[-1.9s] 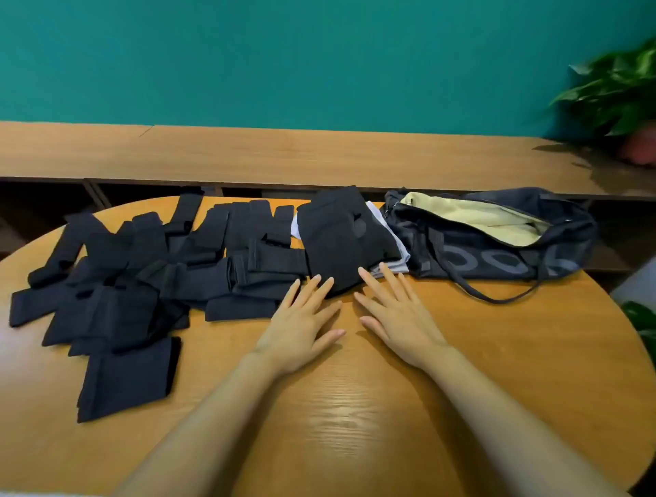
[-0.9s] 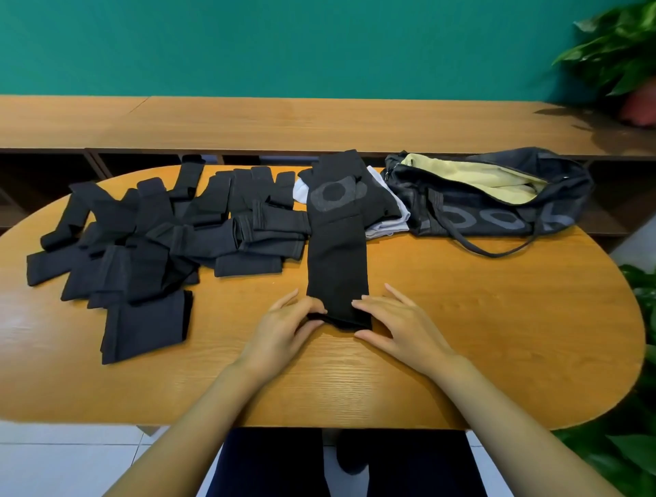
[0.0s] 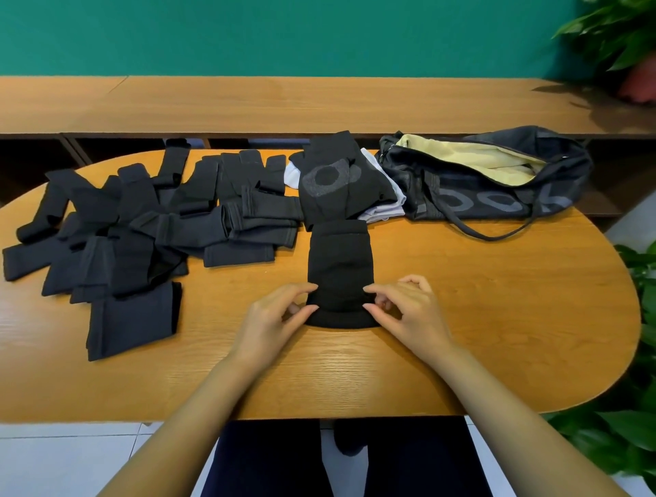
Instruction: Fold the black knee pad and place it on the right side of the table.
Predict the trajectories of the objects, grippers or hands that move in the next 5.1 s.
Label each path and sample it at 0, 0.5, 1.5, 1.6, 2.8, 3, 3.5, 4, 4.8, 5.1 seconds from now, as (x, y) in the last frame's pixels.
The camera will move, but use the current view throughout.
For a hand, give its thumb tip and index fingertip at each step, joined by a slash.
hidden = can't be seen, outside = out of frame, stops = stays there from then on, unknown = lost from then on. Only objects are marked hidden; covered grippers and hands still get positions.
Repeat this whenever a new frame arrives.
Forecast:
black knee pad with grey ring: (341, 275) (340, 275) (348, 277) (349, 277) (349, 289) (349, 287) (344, 281) (350, 287) (352, 301) (353, 289)
left hand: (314, 309)/(316, 284) (333, 326)/(330, 294) (335, 321)/(336, 292) (331, 322)/(335, 290) (321, 305)/(327, 284) (339, 319)/(341, 295) (341, 320)/(333, 279) (341, 322)/(334, 284) (326, 303)/(326, 279) (337, 309)/(342, 286)
right hand: (368, 302)/(365, 285) (352, 319)/(346, 300) (367, 319)/(364, 293) (368, 316)/(365, 293) (372, 306)/(377, 269) (380, 306)/(374, 284) (361, 317)/(354, 284) (374, 305)/(368, 285) (377, 302)/(378, 275) (369, 305)/(374, 279)

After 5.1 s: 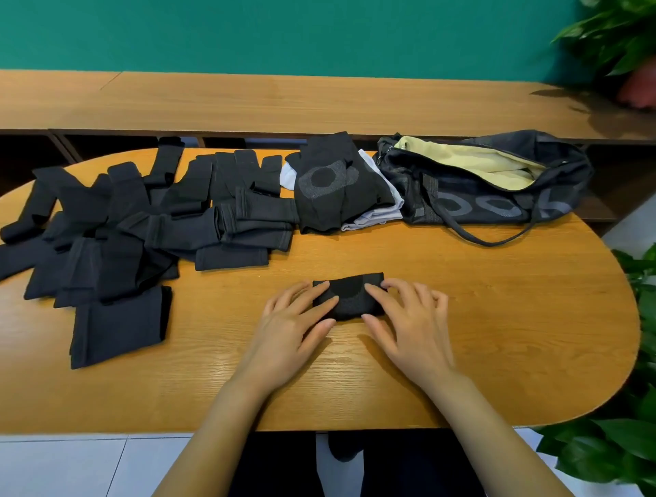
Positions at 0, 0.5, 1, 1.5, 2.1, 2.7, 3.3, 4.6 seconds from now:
black knee pad with grey ring: (348, 296) (409, 263) (491, 247) stops
black knee pad with grey ring: (323, 183) (323, 183) (323, 183) (323, 183) (331, 235) (331, 258) (338, 272) (334, 273)
left hand: (332, 317)/(337, 292) (313, 300)/(314, 277) (312, 299)/(313, 278) (307, 267)/(309, 253) (329, 296)/(325, 257) (317, 306)/(321, 292) (318, 311)/(318, 294) (326, 320)/(328, 292)
right hand: (365, 312)/(370, 285) (382, 285)/(391, 257) (453, 257)/(469, 241) (331, 247)/(333, 236) (359, 293)/(350, 280) (360, 317)/(351, 294) (371, 307)/(363, 293) (348, 329)/(340, 294)

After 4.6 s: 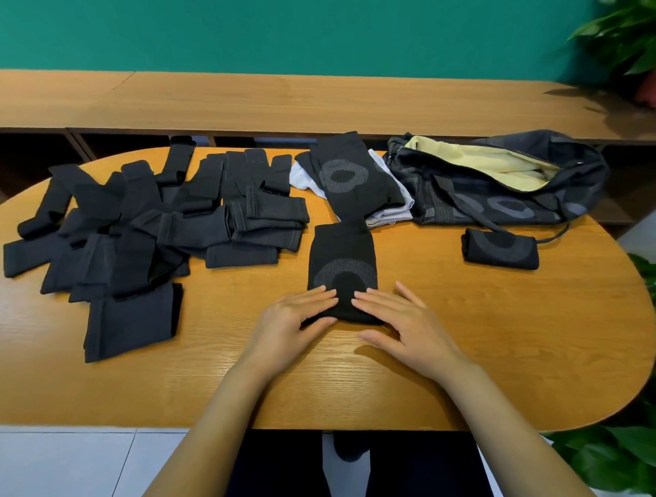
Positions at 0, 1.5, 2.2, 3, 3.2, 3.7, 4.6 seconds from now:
black knee pad with grey ring: (343, 273) (356, 288) (357, 285) (363, 303) (359, 303) (364, 304) (448, 242)
left hand: (336, 319)/(337, 291) (351, 318)/(353, 292) (346, 316)/(348, 285) (338, 307)/(331, 274) (333, 302)/(327, 268) (345, 309)/(352, 289) (335, 299)/(333, 272)
right hand: (357, 329)/(349, 293) (380, 302)/(375, 277) (363, 328)/(365, 290) (383, 308)/(392, 267) (381, 305)/(378, 272) (376, 311)/(372, 295) (432, 261)/(445, 241)

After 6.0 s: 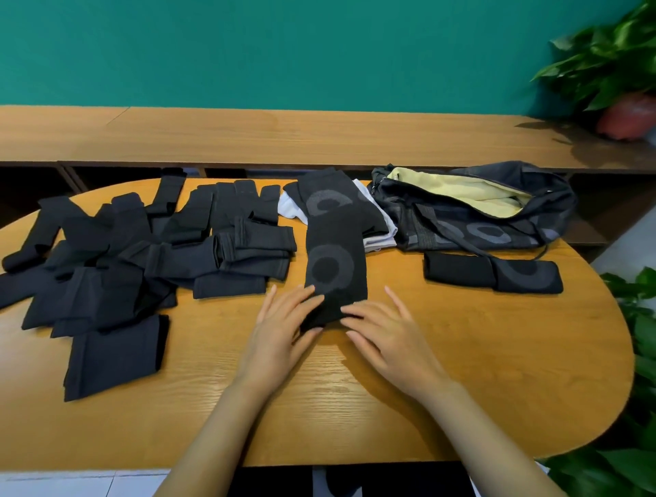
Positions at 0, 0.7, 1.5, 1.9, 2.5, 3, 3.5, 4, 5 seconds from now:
black knee pad with grey ring: (334, 265) (339, 301) (340, 305) (340, 305) (341, 308) (340, 320) (342, 318) (342, 316) (347, 347)
left hand: (321, 329)/(322, 293) (323, 344)/(323, 333) (331, 353)/(334, 329) (328, 350)/(334, 329) (321, 349)/(326, 321) (317, 345)/(310, 302) (335, 354)/(331, 322) (328, 348)/(329, 323) (320, 339)/(313, 306)
right hand: (349, 330)/(339, 320) (363, 340)/(356, 327) (355, 351)/(346, 332) (347, 361)/(345, 328) (359, 349)/(355, 320) (362, 342)/(361, 311) (358, 343)/(350, 322) (350, 351)/(350, 316) (369, 332)/(378, 298)

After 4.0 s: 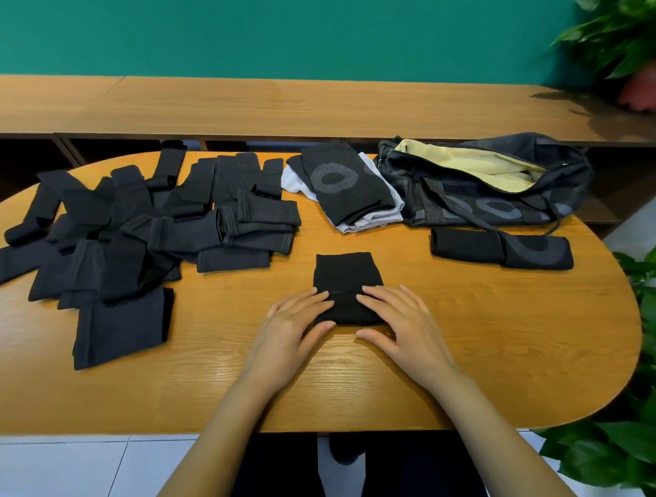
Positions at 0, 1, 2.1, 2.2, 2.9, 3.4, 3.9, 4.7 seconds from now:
black knee pad with grey ring: (347, 290) (353, 320) (397, 279) (419, 279) (483, 273) stops
black knee pad with grey ring: (337, 181) (337, 181) (337, 181) (337, 181) (337, 181) (337, 181) (337, 186) (333, 272)
left hand: (333, 321)/(334, 297) (325, 313)/(319, 280) (324, 308)/(324, 282) (324, 309)/(324, 283) (326, 307)/(324, 284) (309, 274)/(307, 265) (314, 274)/(305, 254) (311, 317)/(321, 304)
right hand: (355, 325)/(356, 290) (375, 306)/(384, 272) (387, 297)/(393, 288) (410, 295)/(416, 289) (467, 280)/(476, 267) (351, 236)/(354, 220) (335, 236)/(335, 228) (364, 320)/(357, 305)

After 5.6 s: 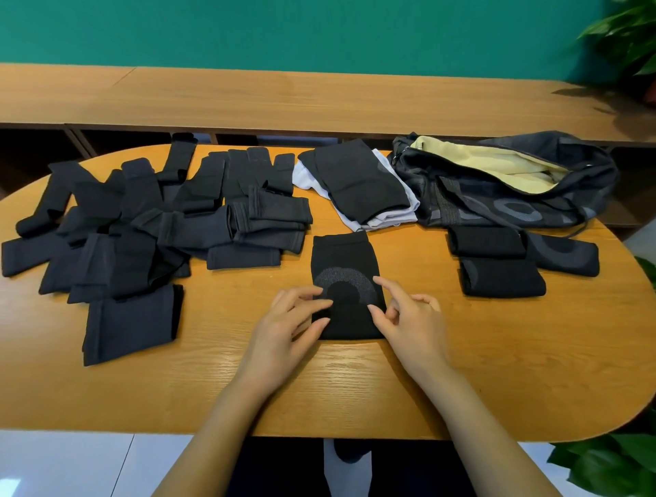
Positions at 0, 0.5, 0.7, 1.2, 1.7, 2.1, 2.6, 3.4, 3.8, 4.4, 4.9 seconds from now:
black knee pad with grey ring: (346, 287) (347, 287) (348, 287) (351, 287) (352, 288) (353, 296) (356, 293) (358, 293) (359, 297) stops
left hand: (326, 320)/(331, 298) (344, 343)/(341, 308) (340, 339)/(339, 306) (340, 336)/(337, 307) (332, 327)/(335, 299) (322, 319)/(322, 283) (326, 309)/(327, 281) (335, 316)/(343, 296) (343, 325)/(341, 288) (336, 290)/(320, 258) (342, 319)/(341, 289)
right hand: (370, 304)/(373, 274) (365, 333)/(355, 304) (364, 336)/(356, 301) (375, 324)/(367, 303) (379, 320)/(379, 285) (381, 313)/(384, 277) (378, 296)/(391, 268) (362, 336)/(363, 293) (379, 323)/(376, 287) (378, 298)/(389, 263) (362, 317)/(362, 293)

